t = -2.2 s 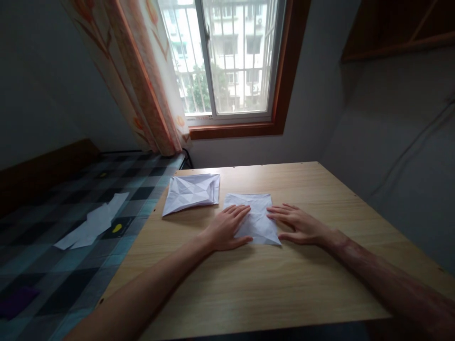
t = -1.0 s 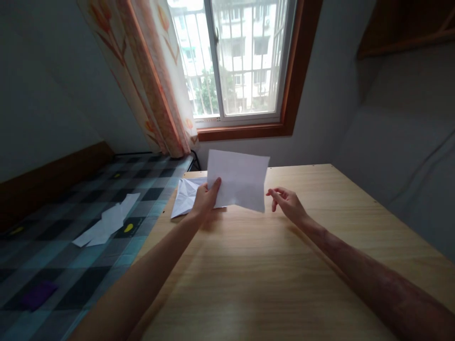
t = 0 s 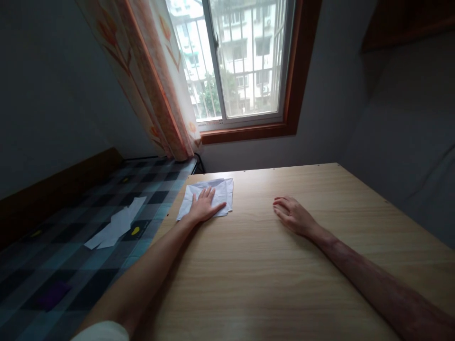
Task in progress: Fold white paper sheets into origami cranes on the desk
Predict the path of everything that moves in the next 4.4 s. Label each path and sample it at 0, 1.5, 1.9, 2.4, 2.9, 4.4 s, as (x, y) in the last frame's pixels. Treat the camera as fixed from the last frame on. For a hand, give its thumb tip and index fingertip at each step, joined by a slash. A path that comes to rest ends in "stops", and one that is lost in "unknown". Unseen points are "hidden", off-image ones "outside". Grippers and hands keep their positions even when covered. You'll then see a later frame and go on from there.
creased white paper sheet: (203, 201) (201, 197) (201, 197) (201, 197) (204, 193) (270, 203)
left hand: (225, 202)/(216, 189) (269, 226)/(261, 201) (271, 225)/(261, 201) (271, 225)/(262, 201) (228, 213)/(226, 187) (269, 224)/(279, 220)
right hand: (276, 210)/(272, 207) (286, 219)/(284, 199) (286, 219)/(285, 200) (282, 218)/(283, 198) (284, 216)/(284, 200) (297, 202)/(301, 188)

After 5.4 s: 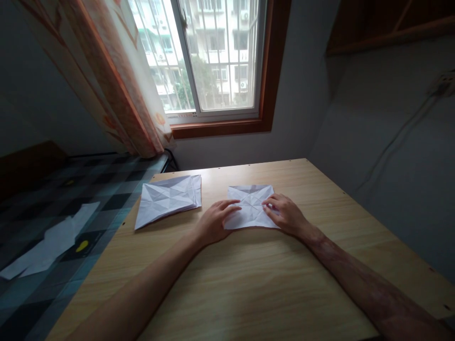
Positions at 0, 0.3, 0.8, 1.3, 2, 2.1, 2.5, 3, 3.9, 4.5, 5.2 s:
creased white paper sheet: (251, 207) (253, 204) (249, 208) (249, 207) (249, 205) (250, 203) (248, 204) (249, 209) (248, 207) (249, 212) (246, 216)
left hand: (236, 222)/(242, 212) (236, 218)/(240, 220) (231, 218)/(239, 220) (223, 222)/(236, 217) (228, 208)/(225, 196) (227, 210)/(228, 193) (230, 217)/(243, 204) (236, 217)/(236, 207) (228, 205)/(222, 214) (242, 227)/(250, 215) (243, 229)/(249, 209)
right hand: (265, 207)/(262, 208) (270, 204)/(262, 204) (266, 211)/(261, 209) (267, 209)/(261, 211) (268, 205)/(270, 190) (268, 205)/(270, 186) (259, 218)/(252, 202) (258, 223)/(255, 206) (269, 201)/(268, 204) (262, 210)/(262, 205) (256, 234)/(246, 208)

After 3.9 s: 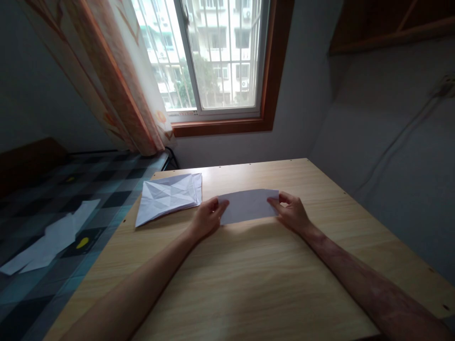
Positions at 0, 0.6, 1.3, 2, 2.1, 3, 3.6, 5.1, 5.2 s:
left hand: (229, 203)/(222, 212) (242, 225)/(250, 213) (243, 227)/(250, 208) (245, 231)/(250, 218) (245, 231)/(250, 218) (242, 222)/(244, 209) (233, 215)/(232, 218) (234, 218)/(243, 204) (234, 218)/(243, 204)
right hand: (269, 200)/(268, 203) (262, 209)/(262, 204) (256, 233)/(246, 207) (250, 229)/(244, 205) (253, 232)/(246, 207) (251, 212)/(247, 205) (253, 217)/(249, 205) (247, 227)/(240, 203) (242, 225)/(239, 202)

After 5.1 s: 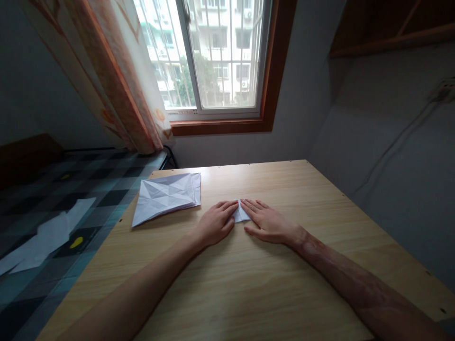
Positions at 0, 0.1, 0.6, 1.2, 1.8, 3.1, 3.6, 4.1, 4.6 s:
creased white paper sheet: (240, 212) (240, 212) (240, 211) (239, 211) (242, 210) (240, 214) (241, 218) (245, 222) (247, 223)
left hand: (233, 219)/(242, 205) (233, 219)/(242, 205) (237, 218)/(242, 206) (241, 223)/(242, 206) (234, 216)/(239, 212) (226, 213)/(229, 209) (229, 215)/(235, 210) (232, 218)/(239, 216) (242, 234)/(249, 215)
right hand: (245, 228)/(239, 203) (241, 226)/(237, 202) (247, 245)/(240, 213) (241, 229)/(238, 203) (252, 214)/(243, 209) (254, 211)/(250, 209) (253, 214)/(242, 207) (251, 213)/(245, 208) (251, 231)/(242, 205)

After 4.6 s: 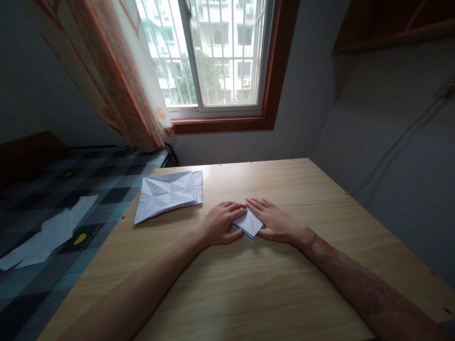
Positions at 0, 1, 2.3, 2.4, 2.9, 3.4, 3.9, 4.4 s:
left hand: (244, 232)/(251, 213) (236, 213)/(239, 201) (241, 217)/(245, 219) (240, 217)/(245, 220) (238, 215)/(244, 214) (235, 214)/(243, 204) stops
right hand: (253, 229)/(243, 204) (253, 212)/(250, 200) (253, 211)/(256, 203) (254, 211)/(256, 203) (255, 214)/(252, 201) (252, 218)/(241, 207) (253, 222)/(243, 219) (252, 219)/(241, 208)

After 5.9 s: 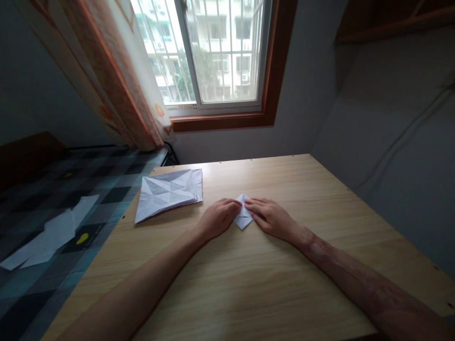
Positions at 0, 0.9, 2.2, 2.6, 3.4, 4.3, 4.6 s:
creased white paper sheet: (243, 212) (244, 214) (244, 204) (245, 204) (256, 210) (249, 208) (249, 208)
left hand: (240, 212)/(244, 211) (242, 216)/(248, 203) (238, 222)/(245, 213) (239, 218)/(245, 216) (238, 205)/(232, 210) (250, 231)/(253, 217) (250, 230)/(255, 213)
right hand: (252, 215)/(241, 207) (252, 219)/(243, 218) (255, 218)/(249, 211) (256, 219)/(247, 209) (259, 201)/(257, 204) (259, 207)/(259, 197) (259, 207)/(255, 196)

